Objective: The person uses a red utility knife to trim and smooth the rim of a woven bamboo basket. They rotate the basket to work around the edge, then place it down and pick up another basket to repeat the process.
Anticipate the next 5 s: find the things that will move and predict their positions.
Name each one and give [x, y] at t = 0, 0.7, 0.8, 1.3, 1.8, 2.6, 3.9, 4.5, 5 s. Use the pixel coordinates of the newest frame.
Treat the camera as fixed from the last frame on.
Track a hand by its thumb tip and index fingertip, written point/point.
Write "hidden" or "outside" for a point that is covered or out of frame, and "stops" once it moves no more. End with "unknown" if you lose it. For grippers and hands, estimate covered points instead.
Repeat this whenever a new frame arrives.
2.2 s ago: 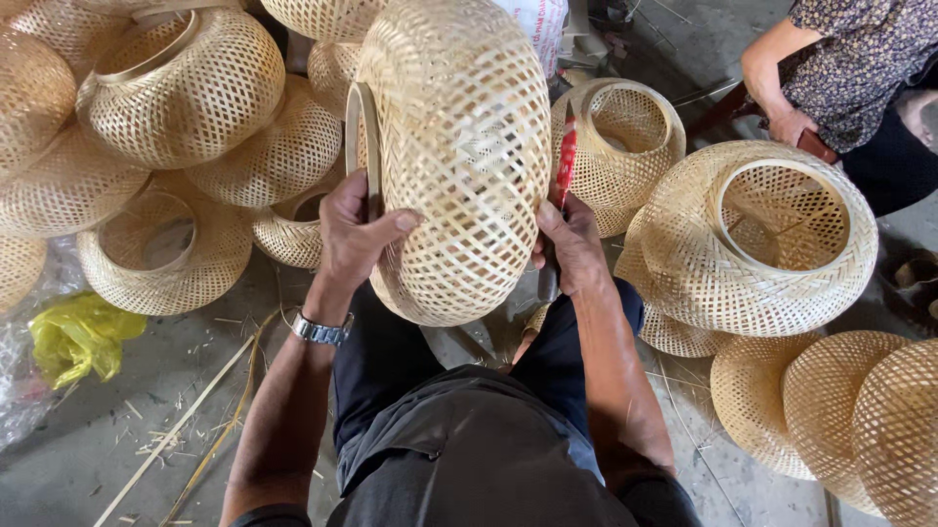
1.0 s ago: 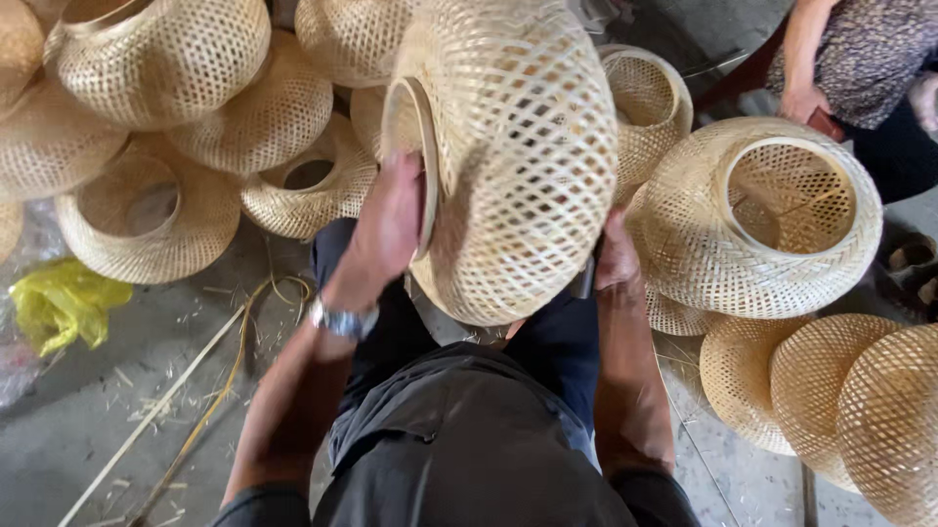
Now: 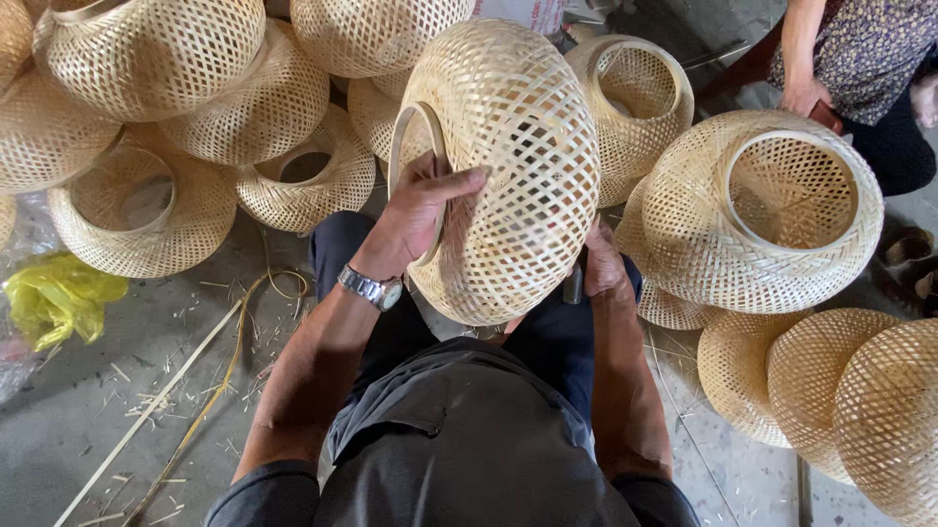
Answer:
red utility knife: [575, 271] [564, 230] [561, 233] [540, 213] [526, 208] outside [588, 175] [619, 103] [579, 151]
woven bamboo basket: [495, 173] [476, 214] [473, 217] [488, 204] [505, 209] outside hidden [716, 22] [716, 22]
woven bamboo basket: [626, 108] [626, 108] [626, 108] [626, 108] [626, 108] [626, 108] [626, 108] [629, 101] [605, 112]
left hand: [476, 173]/[457, 177] [405, 208]/[433, 211] [405, 206]/[433, 217] [398, 239]/[379, 214] [353, 276]/[325, 246] [358, 284]/[334, 255] [352, 273]/[330, 246] [345, 288]/[325, 263] [341, 284]/[324, 256]
right hand: [592, 226]/[564, 209] [554, 243]/[540, 236] [544, 246]/[534, 238] [509, 245]/[523, 226] [502, 253]/[538, 224] outside [576, 182]/[590, 194] [601, 133]/[641, 81] [582, 177]/[592, 153]

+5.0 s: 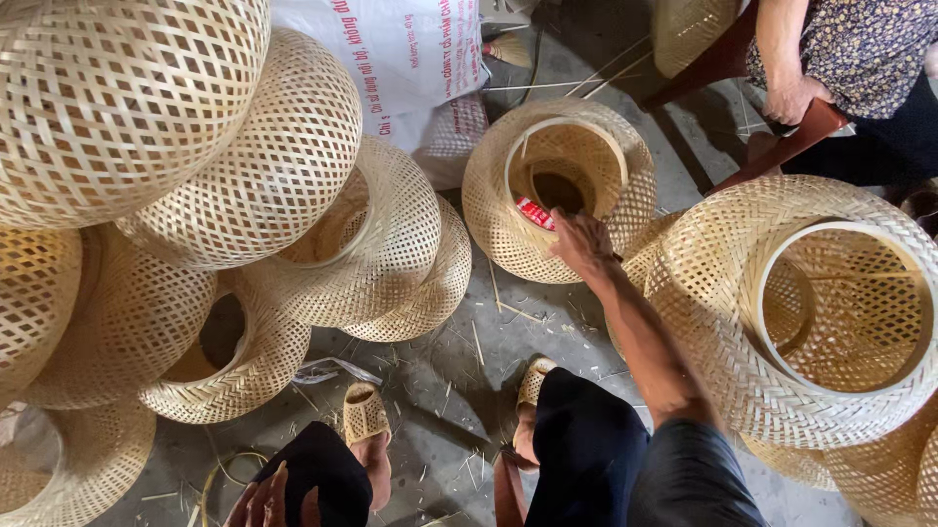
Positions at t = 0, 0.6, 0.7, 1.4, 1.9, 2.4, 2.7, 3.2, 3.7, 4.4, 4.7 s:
red utility knife: [541, 217] outside [579, 3] [547, 202] [562, 188] [587, 230] [579, 374] outside outside outside [473, 526]
woven bamboo basket: [560, 181] [575, 20] [564, 13] [558, 49] stops
woven bamboo basket: [548, 240] [548, 240] [548, 240] [560, 184] [543, 203] [506, 132] [500, 186] [522, 297] [421, 276] [360, 296] [339, 344]
right hand: [552, 246]/[556, 216] [600, 28]/outside [589, 24]/outside [537, 211]/[548, 162] [533, 203]/[556, 203] [523, 263]/[568, 225] [498, 393]/[566, 357] outside/[573, 518] outside outside outside/[455, 516]

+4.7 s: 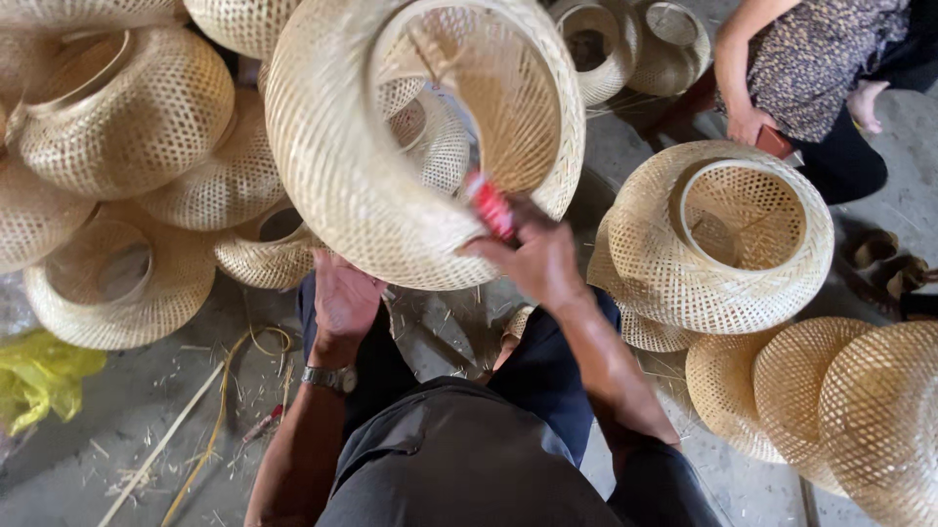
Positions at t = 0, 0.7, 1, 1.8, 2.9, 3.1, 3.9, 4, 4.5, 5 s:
red utility knife: [495, 214] [544, 201] [542, 241] [517, 268] [490, 342] [491, 340] [547, 278] [548, 274] [556, 207] [634, 20]
woven bamboo basket: [425, 135] [398, 188] [381, 180] [328, 198] [366, 192] [376, 180] [451, 210] [460, 207] [502, 188] [593, 3]
left hand: [312, 255]/[362, 222] [426, 220]/[430, 218] [446, 216]/[454, 194] [443, 200]/[451, 159] [493, 257]/[489, 255] [497, 258]/[493, 245] [409, 216]/[417, 215] [411, 212]/[419, 209] [420, 211]/[422, 210] [429, 252]/[422, 242]
right hand: [470, 251]/[485, 212] [530, 211]/[516, 206] [533, 258]/[521, 258] [522, 253]/[499, 251] [498, 288]/[478, 293] [502, 285]/[480, 287] [535, 292]/[525, 283] [533, 291]/[524, 288] [535, 210]/[532, 220] [606, 26]/[620, 12]

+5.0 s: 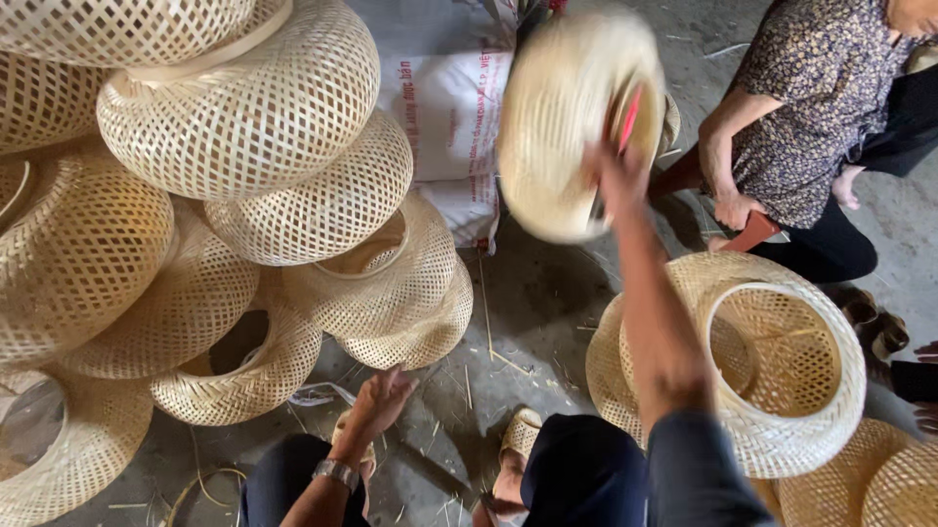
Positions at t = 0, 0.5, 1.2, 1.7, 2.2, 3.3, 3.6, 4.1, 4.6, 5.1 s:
red utility knife: [624, 132] [589, 126] [653, 333] [707, 321] [650, 351] [594, 478] [592, 415] [537, 399] [539, 418] [553, 461]
woven bamboo basket: [580, 123] [538, 51] [538, 51] hidden hidden hidden hidden hidden hidden hidden
woven bamboo basket: [747, 363] [747, 363] [736, 347] [767, 327] [558, 347] outside outside outside outside outside
left hand: [414, 378]/[405, 361] [420, 391]/[414, 365] [385, 405]/[381, 378] [277, 457]/[267, 443] [356, 415]/[377, 387] [268, 401]/[309, 345] [241, 455]/[298, 377] [249, 444]/[309, 379] [435, 491]/[368, 438] outside
right hand: [595, 138]/[608, 121] [562, 140]/[564, 145] [649, 344]/[669, 330] [686, 336]/[720, 336] [608, 389]/[628, 362] [564, 471]/[568, 442] [563, 432]/[553, 396] [505, 425]/[500, 395] [509, 454]/[507, 425] [511, 499]/[514, 459]

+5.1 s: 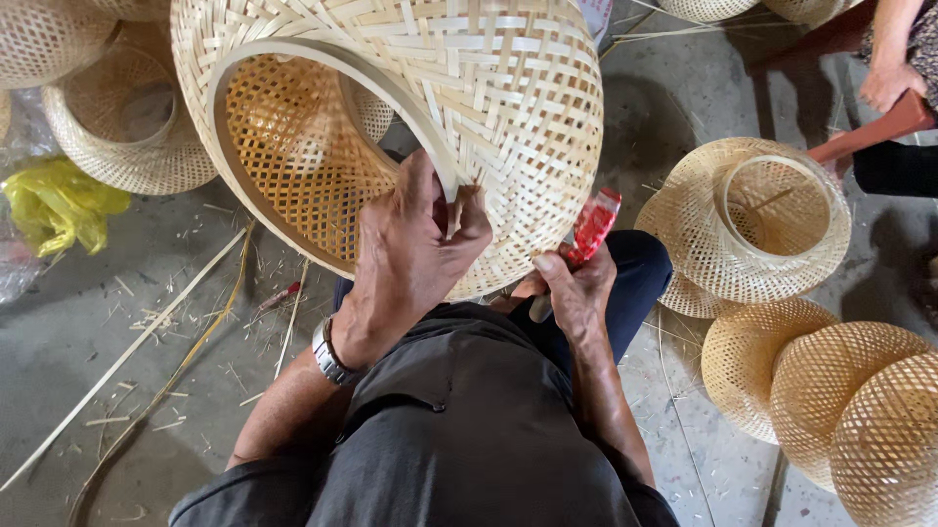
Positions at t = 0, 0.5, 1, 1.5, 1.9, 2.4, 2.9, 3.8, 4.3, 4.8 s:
red utility knife: [589, 234] [584, 246] [564, 242] [588, 192] [591, 190] [538, 198] [554, 204] [540, 193] [556, 193] [623, 140]
woven bamboo basket: [385, 132] [384, 132] [364, 92] [343, 100] [333, 103] [353, 110] [349, 111] [343, 110] [343, 109] [358, 113]
left hand: [478, 197]/[450, 168] [472, 208]/[444, 185] [465, 190]/[458, 156] [441, 182]/[423, 133] [433, 177]/[434, 132] [446, 164]/[457, 116] [452, 169]/[466, 129] [453, 169]/[467, 130] [452, 171]/[467, 128] [463, 183]/[483, 155]
right hand: [541, 252]/[552, 229] [530, 268]/[543, 242] [550, 251]/[535, 251] [577, 205]/[569, 178] [586, 199]/[581, 176] [528, 214]/[543, 144] [527, 223]/[499, 167] [527, 212]/[530, 125] [528, 206]/[506, 163] [567, 134]/[615, 55]

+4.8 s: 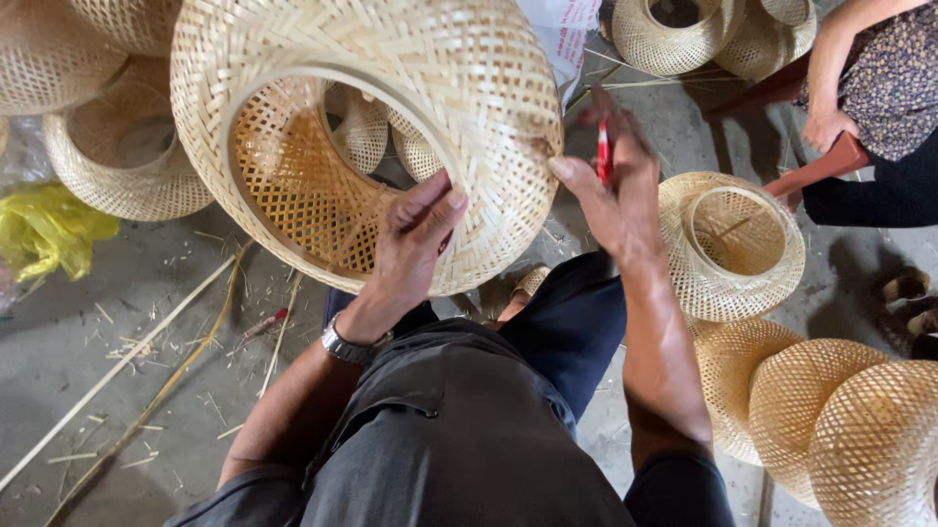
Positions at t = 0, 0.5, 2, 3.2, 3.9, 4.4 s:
red utility knife: [604, 164] [627, 170] [556, 227] [577, 196] [560, 257] [565, 250]
woven bamboo basket: [366, 132] [413, 140] [374, 99] [378, 93] [373, 90] [384, 91]
left hand: [462, 197]/[479, 174] [363, 130]/[399, 108] [446, 105]/[456, 94] [448, 184]/[445, 161] [350, 22]/[403, 13] [356, 32]/[392, 19]
right hand: [555, 157]/[596, 91] [563, 190]/[612, 99] [503, 215]/[533, 179] [526, 217]/[566, 121] [541, 239]/[536, 225] [556, 229]/[542, 227]

